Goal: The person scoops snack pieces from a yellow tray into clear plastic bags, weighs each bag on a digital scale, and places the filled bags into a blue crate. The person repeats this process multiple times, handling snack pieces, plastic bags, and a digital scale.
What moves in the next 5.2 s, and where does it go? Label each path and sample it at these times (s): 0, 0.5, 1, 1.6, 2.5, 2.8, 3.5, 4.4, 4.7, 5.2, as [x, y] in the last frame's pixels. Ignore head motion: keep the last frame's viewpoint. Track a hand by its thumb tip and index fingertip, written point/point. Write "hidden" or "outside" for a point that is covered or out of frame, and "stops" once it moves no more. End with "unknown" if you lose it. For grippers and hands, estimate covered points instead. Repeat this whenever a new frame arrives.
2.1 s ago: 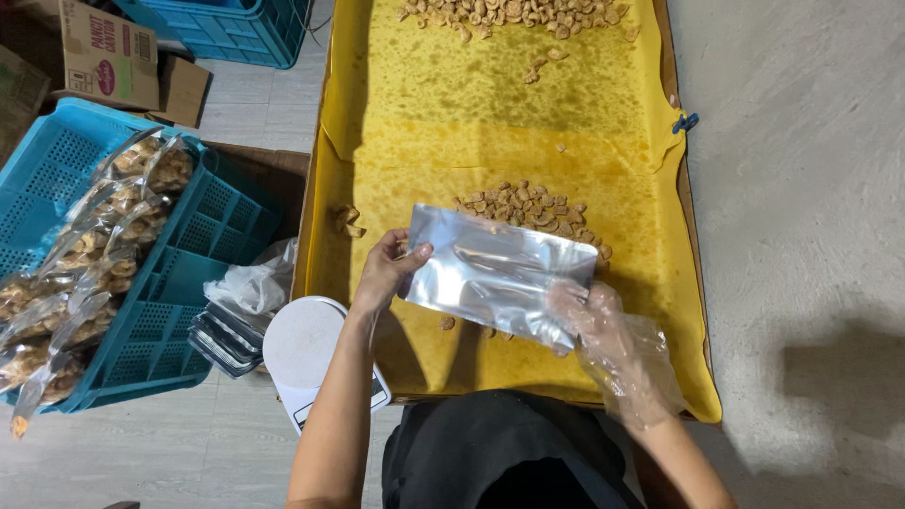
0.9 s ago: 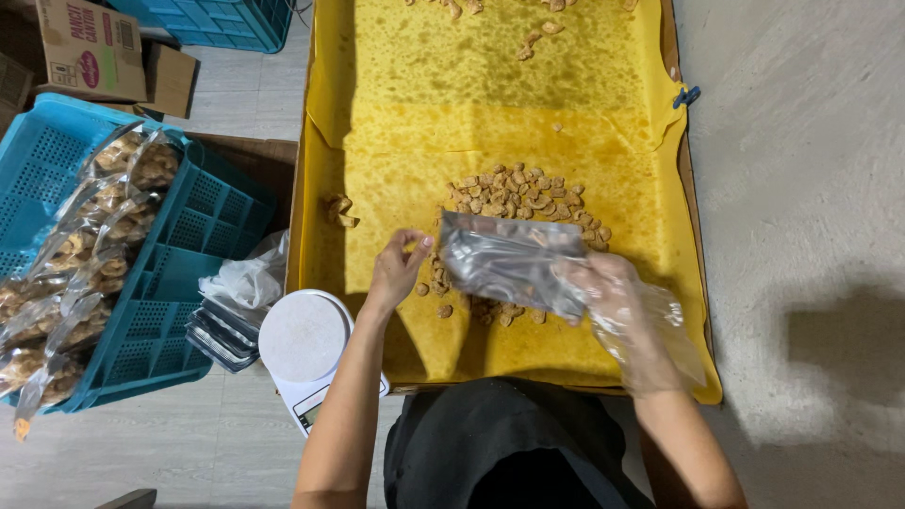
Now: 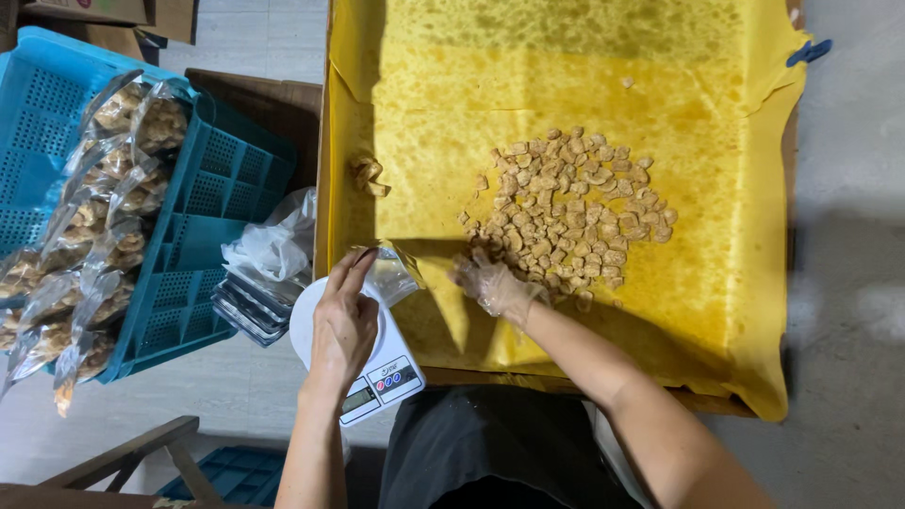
clear and silver plastic pouch: [387, 274] [451, 271] [483, 242] [435, 286] [563, 246] [550, 238] [428, 258] [561, 257] [531, 257] [466, 269]
left hand: [360, 302]/[372, 251] [431, 292]/[441, 239] [474, 270]/[466, 220] [428, 311]/[419, 266] [567, 271]/[548, 216] [553, 261]/[549, 214] [423, 281]/[411, 238] [563, 281]/[550, 226] [519, 271]/[524, 241] [450, 295]/[452, 250]
right hand: [488, 265]/[460, 256] [511, 245]/[510, 241] [549, 237]/[528, 211] [509, 252]/[503, 228] [627, 223]/[612, 198] [633, 189]/[605, 175] [502, 281]/[509, 241] [598, 220]/[594, 210] [640, 217]/[630, 200] [511, 289]/[510, 263]

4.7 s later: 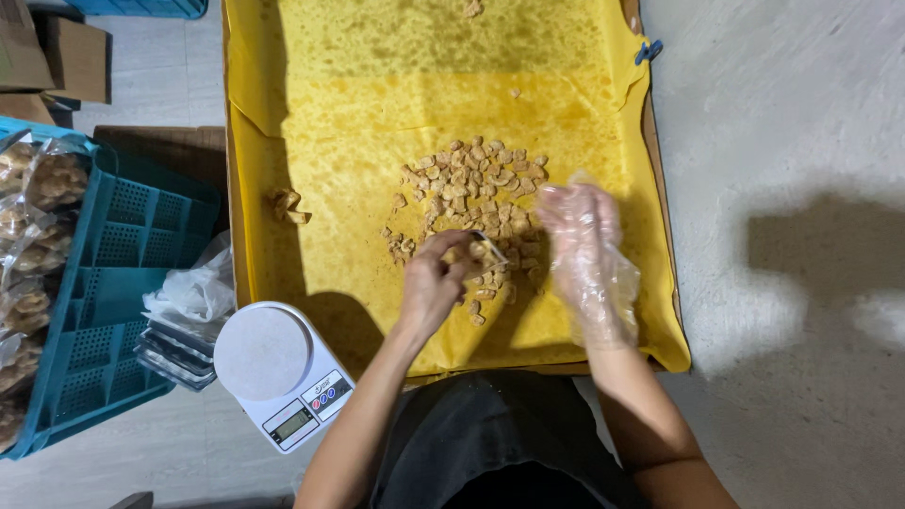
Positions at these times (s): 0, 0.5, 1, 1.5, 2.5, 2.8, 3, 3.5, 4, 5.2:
clear and silver plastic pouch: [478, 257] [413, 276] [409, 284] [414, 287] [490, 264] [492, 268] [487, 281] [396, 279] [395, 286] [460, 258]
left hand: [468, 273]/[470, 242] [399, 305]/[396, 259] [394, 311]/[394, 265] [401, 312]/[402, 266] [490, 283]/[485, 235] [486, 279]/[491, 243] [460, 290]/[475, 253] [381, 305]/[386, 257] [376, 311]/[378, 263] [453, 280]/[462, 235]
right hand: [575, 207]/[565, 191] [472, 290]/[467, 264] [486, 276]/[493, 247] [513, 273]/[520, 224] [492, 265]/[484, 233] [502, 250]/[496, 217] [569, 251]/[561, 229] [595, 287]/[600, 263] [477, 310]/[478, 287] [531, 264]/[516, 241]

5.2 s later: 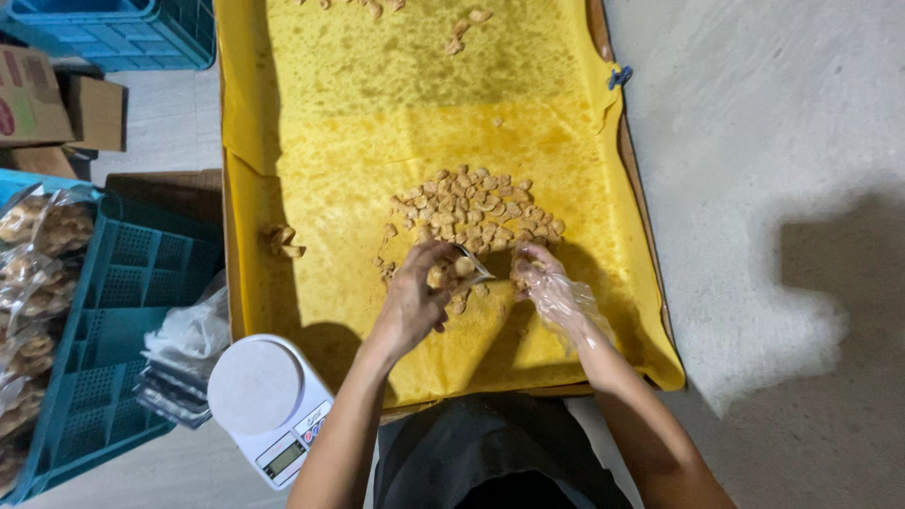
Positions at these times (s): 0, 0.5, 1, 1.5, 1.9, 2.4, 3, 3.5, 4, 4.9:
clear and silver plastic pouch: [457, 271] [479, 263] [456, 259] [436, 263] [382, 273] [222, 353] [208, 334] [233, 325] [236, 334] [315, 264]
left hand: [451, 294]/[457, 249] [472, 284]/[476, 246] [442, 274]/[445, 236] [420, 279]/[421, 244] [363, 288]/[368, 252] [170, 393]/[159, 343] [148, 335]/[149, 318] [161, 324]/[172, 314] [233, 369]/[204, 331] [256, 259]/[253, 261]
right hand: [530, 271]/[514, 249] [522, 242]/[511, 227] [591, 299]/[574, 246] [576, 268]/[574, 262] [550, 262]/[548, 256] [501, 299]/[505, 280] [519, 300]/[517, 292] [508, 311]/[505, 302] [523, 257]/[501, 265] [403, 297]/[377, 285]

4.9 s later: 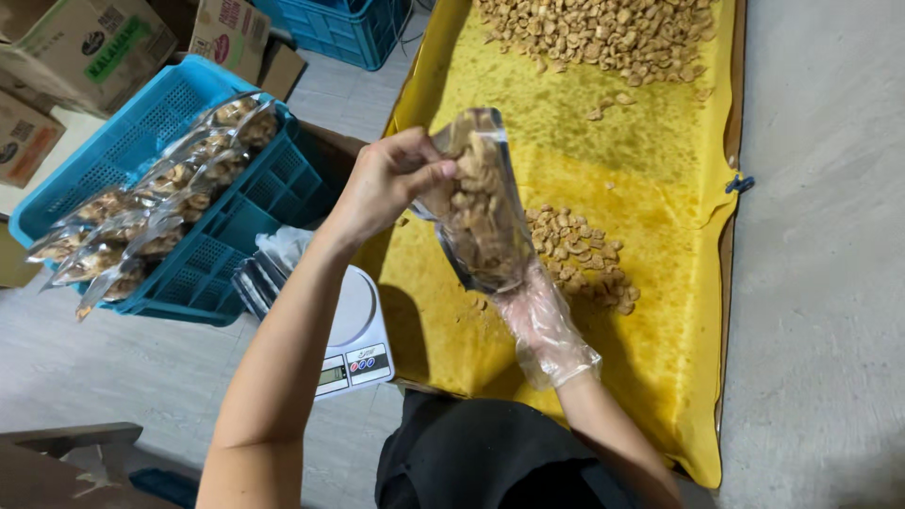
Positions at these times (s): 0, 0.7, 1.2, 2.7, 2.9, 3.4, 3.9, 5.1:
clear and silver plastic pouch: [478, 202] [487, 249] [482, 248] [481, 212] [486, 287] [500, 323] [502, 327] [500, 334]
left hand: [455, 172]/[446, 176] [471, 221]/[500, 207] [482, 206]/[490, 183] [460, 166]/[450, 174] [477, 222]/[477, 222] [496, 254]/[491, 257] [490, 276]/[517, 256] [514, 250]/[508, 244]
right hand: [532, 260]/[508, 246] [531, 282]/[523, 261] [527, 285]/[510, 269] [542, 298]/[513, 291] [567, 278]/[549, 262] [627, 350]/[530, 261] [551, 251]/[516, 236] [558, 271]/[534, 260]

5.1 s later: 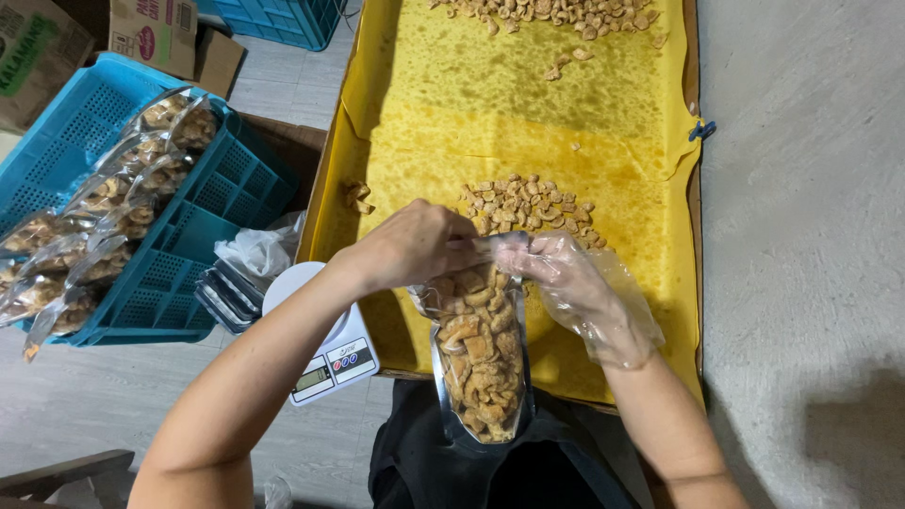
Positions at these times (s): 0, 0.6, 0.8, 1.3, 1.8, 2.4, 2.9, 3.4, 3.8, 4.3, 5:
clear and silver plastic pouch: [478, 342] [481, 344] [476, 341] [401, 323] [26, 135] [134, 171] [117, 143] stops
clear and silver plastic pouch: hidden hidden hidden hidden hidden hidden hidden hidden hidden [271, 304] [362, 230]
left hand: [486, 256]/[479, 249] [468, 279]/[461, 270] [421, 284]/[415, 283] [361, 261]/[376, 272] outside [139, 182]/[139, 161] [82, 241]/[95, 251] [103, 221]/[89, 192] [154, 238]/[158, 255] [268, 307]/[269, 307] [369, 236]/[385, 218]
right hand: [531, 274]/[507, 264] [513, 257]/[504, 257] [507, 255]/[499, 260] [510, 227]/[470, 237] [499, 251]/[482, 260] [500, 279]/[495, 297] [481, 266]/[469, 277] [485, 275]/[480, 287] [478, 272]/[470, 282] [480, 267]/[473, 272] [484, 211]/[516, 159]

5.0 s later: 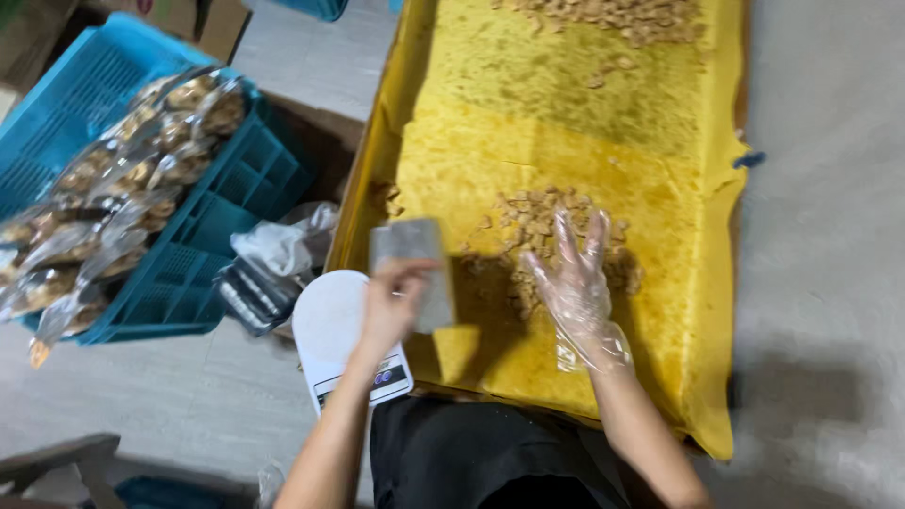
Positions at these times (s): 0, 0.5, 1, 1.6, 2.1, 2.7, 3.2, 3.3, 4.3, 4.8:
clear and silver plastic pouch: [412, 274] [579, 388] [550, 372] [485, 295] [533, 307] [544, 297] [551, 292] [552, 291] [531, 316] [523, 315]
left hand: [419, 281]/[435, 263] [595, 366]/[585, 368] [577, 347]/[569, 358] [474, 310]/[466, 297] [526, 343]/[520, 344] [533, 342]/[540, 326] [521, 336]/[516, 280] [523, 334]/[521, 279] [473, 278]/[471, 282] [476, 275]/[466, 259]
right hand: [527, 258]/[562, 212] [571, 277]/[607, 228] [552, 314]/[547, 265] [573, 320]/[566, 314] [547, 342]/[530, 342] [547, 335]/[540, 340] [552, 310]/[558, 303] [546, 314]/[560, 295] [601, 353]/[616, 337] [565, 353]/[553, 352]

